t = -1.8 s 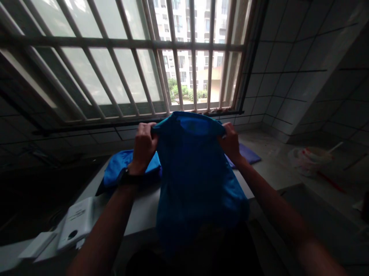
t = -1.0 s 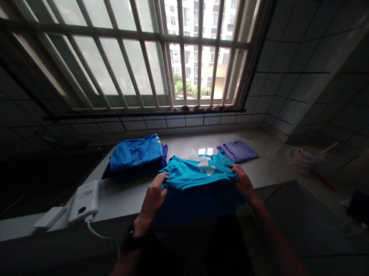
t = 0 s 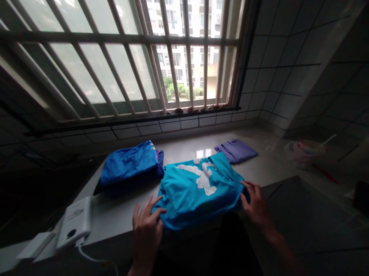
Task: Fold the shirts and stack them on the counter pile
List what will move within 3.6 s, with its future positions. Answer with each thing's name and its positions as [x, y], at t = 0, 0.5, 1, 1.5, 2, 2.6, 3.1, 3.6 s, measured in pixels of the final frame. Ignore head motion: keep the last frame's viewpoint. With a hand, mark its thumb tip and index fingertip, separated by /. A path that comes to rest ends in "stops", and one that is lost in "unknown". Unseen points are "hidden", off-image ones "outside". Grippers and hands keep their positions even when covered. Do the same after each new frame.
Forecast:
turquoise T-shirt with white print: [200, 190] [197, 187] [195, 189] [191, 189] [192, 182] [194, 189] [189, 177] [193, 190]
left hand: [157, 216]/[167, 209] [172, 211]/[171, 198] [179, 207]/[179, 201] [177, 216]/[171, 203] [159, 223]/[175, 206] [152, 202]/[159, 190] [174, 188]/[175, 179] [189, 216]/[188, 203]
right hand: [244, 194]/[239, 185] [228, 189]/[228, 179] [214, 167]/[211, 161] [204, 178]/[202, 169] [207, 218]/[198, 202] [227, 188]/[215, 183] [202, 189]/[200, 179] [212, 178]/[200, 173]

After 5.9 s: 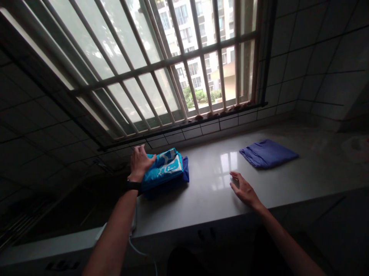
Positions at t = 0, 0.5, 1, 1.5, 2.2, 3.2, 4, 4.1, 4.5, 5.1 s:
purple T-shirt: [268, 154] [268, 154] [268, 154] [268, 154] [260, 156] [217, 201] [223, 207] [224, 207] [246, 224] [242, 240]
left hand: [155, 156]/[146, 148] [175, 160]/[171, 158] [181, 157]/[175, 154] [205, 201]/[205, 203] [205, 201]/[205, 199] [195, 196]/[197, 190] [201, 199]/[204, 201] [201, 199]/[204, 202] [201, 213]/[205, 213] [206, 258]/[217, 235]
right hand: [231, 183]/[230, 174] [231, 183]/[230, 175] [231, 183]/[229, 175] [234, 183]/[231, 176] [247, 163]/[248, 163] [236, 159]/[235, 147] [230, 170]/[233, 172] [229, 170]/[233, 172] [250, 180]/[260, 179] [229, 176]/[230, 182]

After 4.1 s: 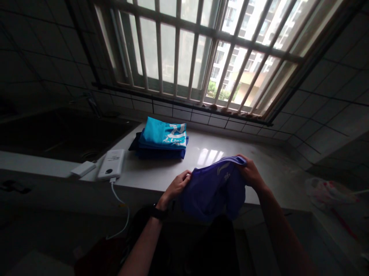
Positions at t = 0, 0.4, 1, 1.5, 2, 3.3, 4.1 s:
purple T-shirt: [213, 188] [232, 203] [229, 211] [200, 209] [198, 186] [207, 183] [202, 184]
left hand: [192, 176]/[193, 180] [194, 185]/[195, 188] [203, 213]/[213, 202] [194, 176]/[191, 179] [172, 149]/[170, 151] [194, 174]/[193, 164] [192, 173]/[191, 165]
right hand: [232, 162]/[232, 165] [251, 173]/[253, 177] [240, 163]/[233, 169] [219, 180]/[208, 190] [232, 163]/[233, 166] [249, 172]/[252, 177] [218, 174]/[219, 165]

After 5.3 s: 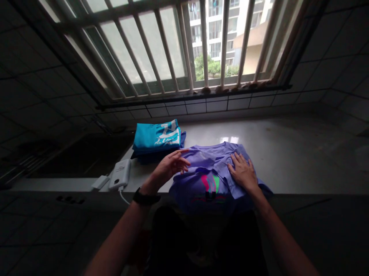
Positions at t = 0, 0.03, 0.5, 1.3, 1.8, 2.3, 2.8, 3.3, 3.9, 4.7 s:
purple T-shirt: [212, 176] [213, 176] [214, 177] [214, 175] [214, 183] [217, 175] [213, 177] [217, 174] [218, 169] [214, 165]
left hand: [181, 153]/[188, 153] [186, 155]/[191, 155] [202, 172]/[203, 161] [189, 138]/[192, 138] [182, 185]/[185, 182] [186, 158]/[192, 155] [175, 187]/[185, 183] [194, 170]/[195, 161] [195, 181]/[193, 170] [179, 193]/[194, 185]
right hand: [229, 164]/[230, 155] [229, 164]/[230, 155] [228, 161]/[231, 152] [235, 143]/[231, 142] [242, 186]/[236, 177] [247, 155]/[240, 149] [259, 193]/[247, 178] [241, 165]/[248, 156] [229, 180]/[231, 169] [234, 201]/[218, 184]

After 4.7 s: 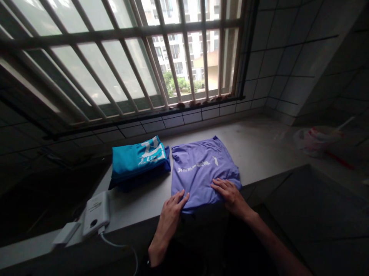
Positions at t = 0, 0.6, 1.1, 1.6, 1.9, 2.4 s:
purple T-shirt: [204, 172] [199, 170] [195, 180] [199, 180] [201, 174] [204, 172]
left hand: [176, 211]/[190, 197] [177, 163]/[176, 151] [195, 193]/[190, 185] [175, 207]/[189, 196] [176, 168]/[185, 160] [198, 178]/[189, 166]
right hand: [229, 200]/[211, 189] [222, 161]/[213, 152] [216, 173]/[206, 169] [226, 201]/[208, 190] [221, 176]/[219, 180] [217, 165]/[216, 161]

